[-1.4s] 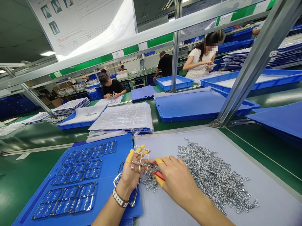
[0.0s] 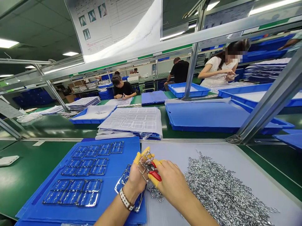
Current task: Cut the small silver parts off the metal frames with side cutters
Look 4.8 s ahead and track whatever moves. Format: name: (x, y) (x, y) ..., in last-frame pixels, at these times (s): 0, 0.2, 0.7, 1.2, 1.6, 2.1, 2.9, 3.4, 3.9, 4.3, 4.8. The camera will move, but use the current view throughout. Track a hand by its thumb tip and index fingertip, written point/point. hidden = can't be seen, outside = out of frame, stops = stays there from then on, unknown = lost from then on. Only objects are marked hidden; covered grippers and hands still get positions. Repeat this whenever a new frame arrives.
red-handled side cutters: (153, 171) (153, 171) (160, 174) (163, 171) (163, 170) (166, 177) (163, 177) (159, 182) (159, 182) (180, 187) (182, 188)
silver metal frame: (146, 164) (146, 164) (151, 171) (157, 173) (156, 172) (159, 171) (158, 168) (154, 167) (154, 166) (154, 169) (132, 184)
left hand: (140, 152)/(149, 148) (141, 152)/(149, 148) (144, 154)/(155, 154) (146, 155)/(157, 156) (147, 156)/(157, 156) (144, 154)/(155, 155) (142, 153)/(153, 154) (139, 152)/(151, 153) (139, 153)/(151, 153) (150, 166)/(154, 154) (137, 178)/(137, 161)
right hand: (153, 173)/(153, 164) (153, 173)/(153, 165) (161, 175)/(161, 168) (164, 171)/(165, 166) (166, 171)/(166, 168) (166, 177)/(168, 172) (168, 178)/(168, 175) (161, 181)/(161, 178) (163, 183)/(160, 177) (179, 186)/(178, 176) (179, 189)/(177, 174)

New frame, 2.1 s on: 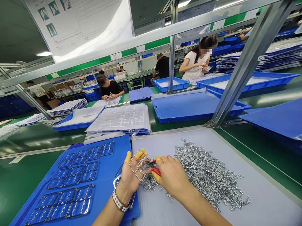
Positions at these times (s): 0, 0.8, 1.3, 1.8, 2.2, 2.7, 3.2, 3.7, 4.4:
red-handled side cutters: (155, 168) (153, 169) (149, 174) (148, 174) (167, 175) (169, 176) (175, 171) (154, 174) (148, 171)
silver metal frame: (140, 165) (139, 163) (136, 162) (136, 161) (131, 164) (118, 183) (117, 179) stops
silver metal frame: (108, 149) (108, 149) (108, 149) (108, 149) (108, 149) (108, 149) (109, 146) (141, 158) (141, 162)
left hand: (132, 151)/(143, 150) (130, 150)/(141, 149) (128, 150)/(139, 149) (128, 150)/(139, 148) (137, 161)/(141, 149) (127, 175)/(127, 158) (115, 151)/(113, 137) (133, 146)/(145, 143) (136, 148)/(146, 147)
right hand: (155, 168)/(156, 163) (156, 169)/(156, 166) (151, 174)/(151, 170) (152, 175)/(150, 170) (166, 174)/(165, 165) (167, 177)/(164, 164) (170, 173)/(167, 160) (157, 172)/(151, 159) (149, 170)/(147, 160)

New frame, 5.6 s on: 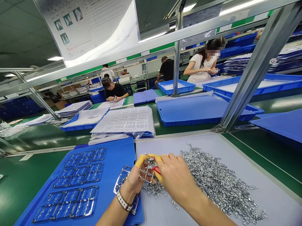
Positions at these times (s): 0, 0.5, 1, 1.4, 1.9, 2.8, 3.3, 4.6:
red-handled side cutters: (156, 168) (157, 168) (155, 166) (155, 166) (156, 170) (155, 167) (172, 176) (181, 196)
silver metal frame: (148, 170) (148, 171) (149, 171) (149, 171) (147, 171) (147, 171) (151, 176) (166, 195)
left hand: (143, 156)/(152, 160) (142, 153)/(157, 158) (142, 154)/(157, 160) (142, 154)/(155, 158) (142, 154)/(158, 160) (142, 154)/(155, 161) (146, 159)/(160, 162) (156, 175)/(174, 183)
right hand: (160, 167)/(157, 160) (160, 168)/(158, 161) (156, 169)/(156, 161) (156, 169)/(156, 161) (159, 170)/(157, 164) (156, 166)/(158, 162) (172, 176)/(169, 165) (186, 193)/(180, 184)

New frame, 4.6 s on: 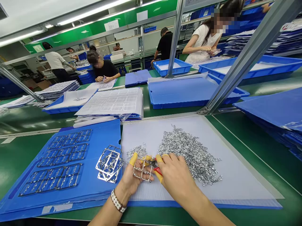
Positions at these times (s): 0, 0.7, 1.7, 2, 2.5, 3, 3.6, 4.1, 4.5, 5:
red-handled side cutters: (157, 168) (153, 172) (160, 162) (156, 156) (158, 153) (161, 156) (140, 165) (145, 163) (144, 163) (148, 162)
silver metal frame: (143, 168) (141, 160) (142, 159) (144, 159) (146, 157) (146, 150) (142, 153) (138, 157) stops
left hand: (137, 152)/(153, 158) (135, 147)/(150, 151) (136, 150)/(145, 146) (150, 165)/(145, 146) (142, 162)/(142, 145) (155, 176)/(156, 161) (134, 148)/(138, 140) (132, 146)/(140, 142) stops
right hand: (161, 166)/(158, 158) (155, 171)/(154, 160) (154, 163)/(154, 157) (147, 157)/(147, 152) (149, 154)/(151, 149) (151, 157)/(155, 149) (139, 168)/(136, 157) (144, 163)/(144, 152) (145, 163)/(144, 155) (149, 161)/(148, 154)

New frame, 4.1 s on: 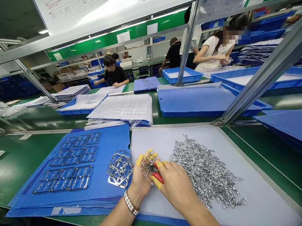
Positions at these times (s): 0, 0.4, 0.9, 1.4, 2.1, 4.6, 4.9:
red-handled side cutters: (157, 174) (155, 174) (160, 173) (160, 167) (165, 175) (166, 178) (172, 179)
silver metal frame: (149, 166) (148, 166) (149, 167) (150, 168) (150, 169) (119, 167) (119, 167)
left hand: (143, 154)/(151, 151) (144, 155)/(150, 151) (144, 155)/(151, 151) (146, 156)/(153, 153) (146, 156)/(153, 153) (91, 191)/(93, 167) (72, 180)/(81, 156)
right hand: (156, 174)/(155, 162) (156, 174)/(155, 165) (161, 172)/(160, 164) (161, 167)/(161, 161) (168, 174)/(168, 169) (164, 182)/(159, 164) (167, 182)/(164, 165)

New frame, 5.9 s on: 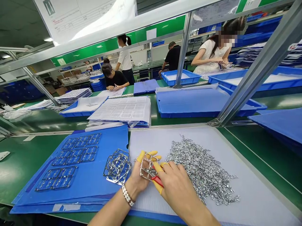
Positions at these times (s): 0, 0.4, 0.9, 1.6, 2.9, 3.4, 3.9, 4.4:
red-handled side cutters: (156, 178) (160, 177) (158, 169) (159, 171) (168, 175) (163, 173) (164, 183) (163, 185)
silver metal frame: (150, 167) (149, 167) (151, 171) (151, 173) (151, 172) (152, 172) (150, 169) (151, 169)
left hand: (145, 150)/(157, 151) (144, 150)/(157, 152) (147, 153)/(158, 156) (147, 154)/(161, 161) (146, 154)/(161, 160) (147, 155)/(161, 161) (145, 153)/(160, 158) (145, 153)/(160, 158)
right hand: (156, 176)/(154, 164) (160, 175)/(158, 163) (160, 168)/(158, 160) (161, 170)/(159, 163) (169, 175)/(168, 166) (170, 173)/(167, 169) (165, 183)/(164, 173) (164, 183)/(164, 175)

